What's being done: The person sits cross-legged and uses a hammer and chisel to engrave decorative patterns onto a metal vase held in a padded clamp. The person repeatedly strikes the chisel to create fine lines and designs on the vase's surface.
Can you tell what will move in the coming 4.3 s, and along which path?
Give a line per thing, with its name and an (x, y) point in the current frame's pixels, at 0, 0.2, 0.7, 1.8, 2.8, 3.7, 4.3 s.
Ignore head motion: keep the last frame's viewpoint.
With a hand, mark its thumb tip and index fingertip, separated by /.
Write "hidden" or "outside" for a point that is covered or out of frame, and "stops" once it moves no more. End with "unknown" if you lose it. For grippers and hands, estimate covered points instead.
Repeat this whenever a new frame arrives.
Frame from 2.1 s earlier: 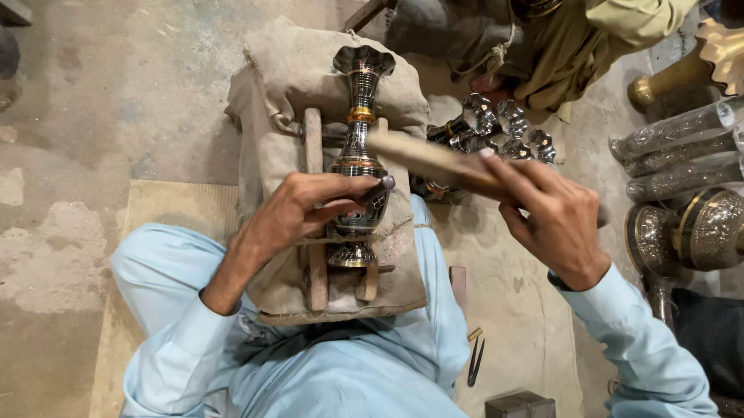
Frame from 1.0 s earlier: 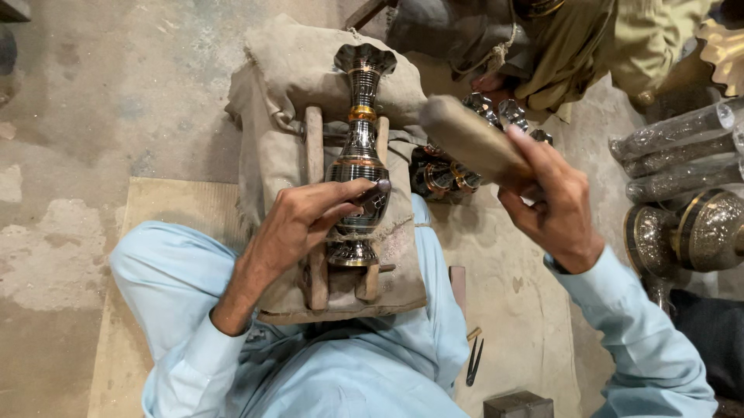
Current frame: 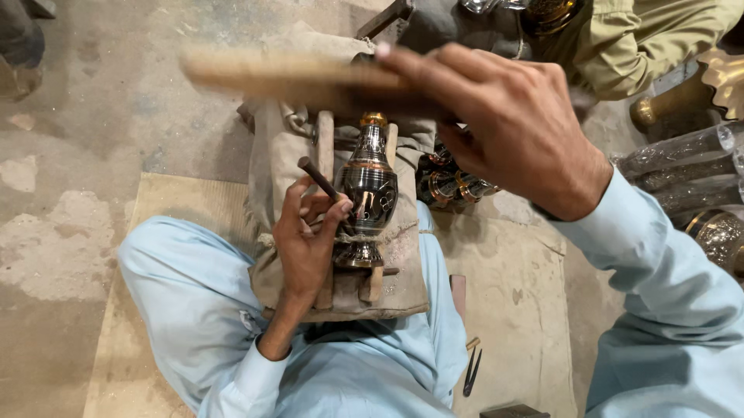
flat wooden mallet stick: (389, 91) (431, 98) (415, 100) (476, 167) (497, 176) (465, 129) (462, 118)
small dark metal chisel: (323, 183) (314, 190) (307, 200) (384, 182) (389, 190) (362, 181) (343, 179)
left hand: (344, 201)/(320, 174) (342, 201)/(313, 177) (337, 203)/(304, 181) (366, 208)/(382, 170) (366, 208)/(388, 174) (360, 204)/(357, 166) (355, 204)/(336, 172)
right hand: (437, 112)/(389, 44) (413, 113)/(360, 91) (360, 116)/(325, 87) (494, 196)/(481, 139) (518, 199)/(521, 150) (490, 162)/(473, 97) (474, 130)/(423, 86)

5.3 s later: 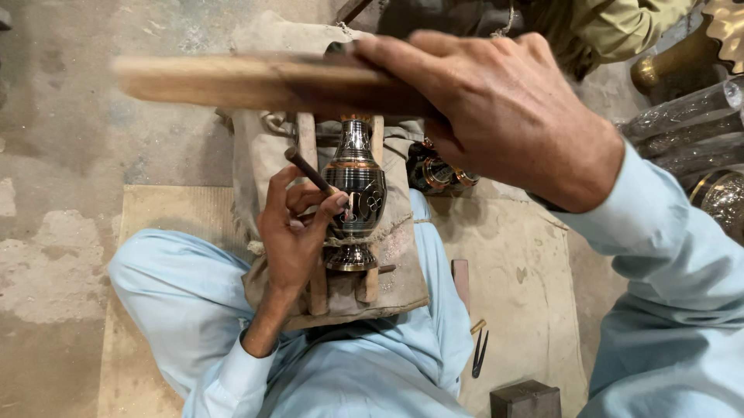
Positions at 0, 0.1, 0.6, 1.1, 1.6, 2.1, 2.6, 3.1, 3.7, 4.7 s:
flat wooden mallet stick: (343, 87) (424, 102) (438, 125) (457, 151) (452, 185) (482, 170) (475, 143) (468, 94) (486, 81) (483, 165)
small dark metal chisel: (314, 176) (317, 175) (347, 175) (369, 176) (382, 185) (356, 143) (355, 132) (357, 136) (370, 144) (390, 159)
left hand: (339, 196)/(311, 167) (339, 195)/(311, 163) (352, 199)/(339, 160) (356, 204)/(366, 162) (360, 207)/(382, 169) (354, 172)/(352, 125) (355, 173)/(349, 120) (356, 176)/(349, 124) (360, 181)/(365, 132) (369, 188)/(388, 142)
right hand: (430, 116)/(369, 35) (426, 98)/(377, 67) (475, 132)/(433, 84) (499, 175)/(486, 130) (486, 220)/(470, 170) (503, 205)/(505, 154) (487, 188)/(490, 133) (507, 137)/(483, 67) (508, 151)/(505, 90) (510, 201)/(506, 149)

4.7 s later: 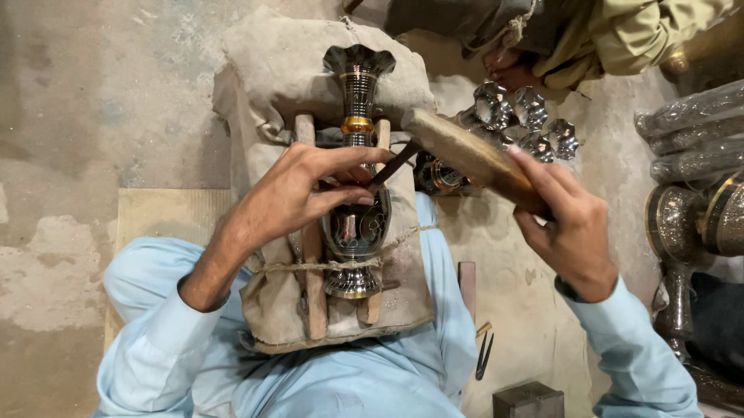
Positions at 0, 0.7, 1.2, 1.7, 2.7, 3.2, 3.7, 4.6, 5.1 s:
flat wooden mallet stick: (494, 170) (506, 168) (502, 158) (471, 98) (372, 42) (399, 50) (424, 57) (463, 67) (445, 54)
small dark metal chisel: (393, 167) (388, 169) (385, 172) (348, 150) (295, 157) (304, 152) (324, 144) (313, 144) (305, 148)
left hand: (370, 198)/(390, 149) (363, 197)/(390, 151) (363, 198)/(390, 154) (352, 183)/(341, 130) (326, 184)/(297, 155) (333, 184)/(307, 150) (342, 183)/(318, 135) (339, 183)/(307, 141) (335, 180)/(300, 139)
right hand: (522, 209)/(521, 154) (527, 202)/(526, 153) (536, 180)/(526, 131) (521, 120)/(483, 70) (388, 28)/(343, 14) (431, 68)/(384, 22) unknown

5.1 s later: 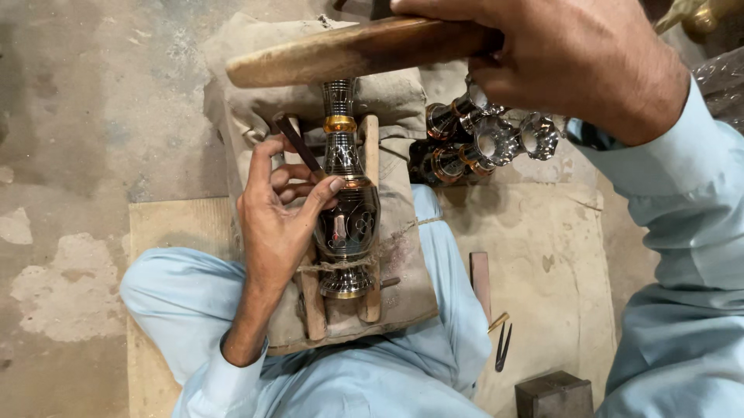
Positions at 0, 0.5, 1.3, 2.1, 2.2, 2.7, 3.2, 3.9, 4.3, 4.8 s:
flat wooden mallet stick: (436, 38) (440, 26) (502, 85) (494, 166) (534, 141) (541, 215) (480, 186) (506, 78) (480, 107) (473, 70)
small dark metal chisel: (301, 149) (306, 145) (344, 143) (391, 166) (396, 169) (409, 195) (351, 145) (367, 155) (363, 152) (356, 149)
left hand: (333, 179)/(296, 140) (336, 180)/(299, 139) (352, 184)/(335, 131) (372, 201)/(388, 150) (372, 202)/(394, 154) (368, 213)/(407, 183) (346, 188)/(341, 132) (357, 193)/(361, 139) (358, 190)/(356, 138) (357, 190)/(348, 136)
right hand: (486, 56)/outside (486, 66)/(430, 17) (533, 122)/(504, 56) (510, 202)/(521, 149) (506, 206)/(520, 157) (509, 214)/(522, 182) (503, 207)/(483, 162) (516, 151)/(511, 81) (521, 142)/(498, 73) (513, 125)/(487, 53)

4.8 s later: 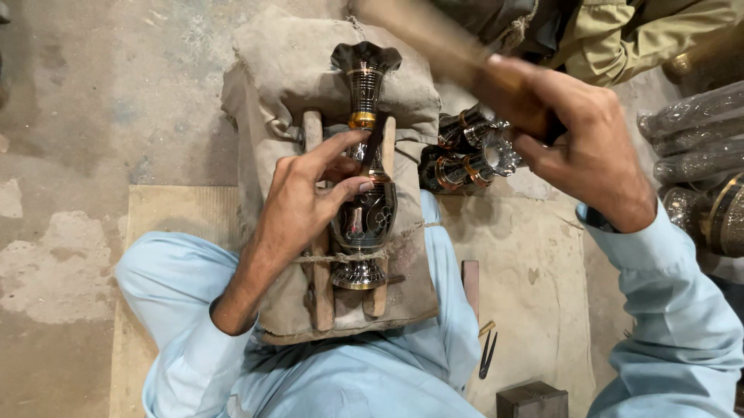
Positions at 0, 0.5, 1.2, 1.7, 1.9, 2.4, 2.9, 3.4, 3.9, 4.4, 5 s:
flat wooden mallet stick: (488, 79) (494, 50) (433, 48) (465, 79) (504, 116) (503, 76) (506, 93) (547, 107) (495, 178) (488, 216) (343, 286)
small dark metal chisel: (372, 145) (351, 142) (310, 157) (339, 149) (343, 141) (348, 145) (359, 147) (375, 160) (391, 182) (393, 203) (330, 246)
left hand: (370, 184)/(365, 132) (359, 182)/(342, 135) (342, 186)/(309, 153) (353, 183)/(329, 138) (354, 182)/(337, 134) (358, 184)/(341, 134) (359, 186)/(351, 138) (362, 191)/(370, 144) (364, 204)/(394, 167) (331, 197)/(383, 191) (295, 316)/(293, 269)
right hand: (520, 133)/(503, 64) (516, 86)/(485, 24) (475, 74)/(427, 16) (515, 99)/(470, 45) (512, 124)/(467, 82) (513, 110)/(488, 65) (515, 139)/(493, 81) (535, 154)/(558, 94) (522, 191)/(526, 156) (501, 225)/(510, 203) (370, 291)/(367, 261)

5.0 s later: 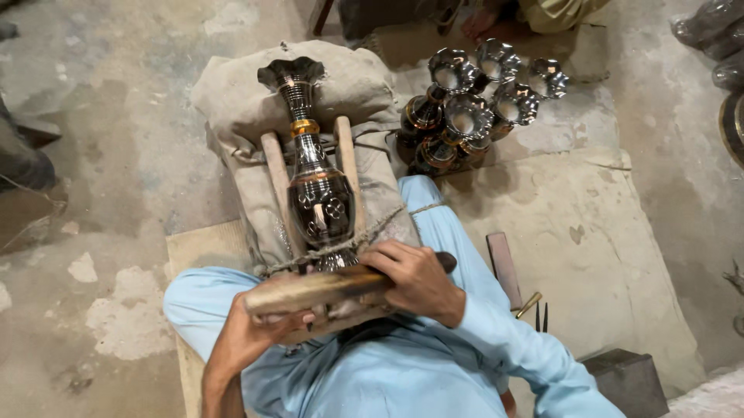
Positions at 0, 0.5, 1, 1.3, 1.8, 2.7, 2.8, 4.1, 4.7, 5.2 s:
flat wooden mallet stick: (349, 283) (340, 263) (361, 258) (342, 234) (305, 256) (322, 245) (422, 201) (346, 194) (367, 175) (361, 163)
small dark metal chisel: (322, 247) (300, 282) (307, 275) (300, 272) (284, 287) (219, 238) (208, 218) (322, 174) stops
black engraved metal vase with gold bands: (313, 170) (301, 147) (307, 144) (306, 140) (285, 134) (305, 143) stops
left hand: (309, 316)/(303, 275) (306, 295)/(292, 253) (316, 288)/(299, 244) (306, 293)/(292, 249) (291, 298)/(279, 254) (246, 276)/(223, 235) (238, 235)/(210, 204) (309, 199)/(317, 165) (306, 196)/(321, 159) (299, 196)/(318, 161)
right hand: (380, 285)/(366, 255) (353, 280)/(356, 250) (372, 274)/(367, 243) (366, 241)/(358, 220) (322, 252)/(318, 239) (359, 260)/(348, 233) (371, 242)/(379, 221) (374, 224)/(368, 184) (391, 205)/(399, 162) (388, 201)/(393, 157)

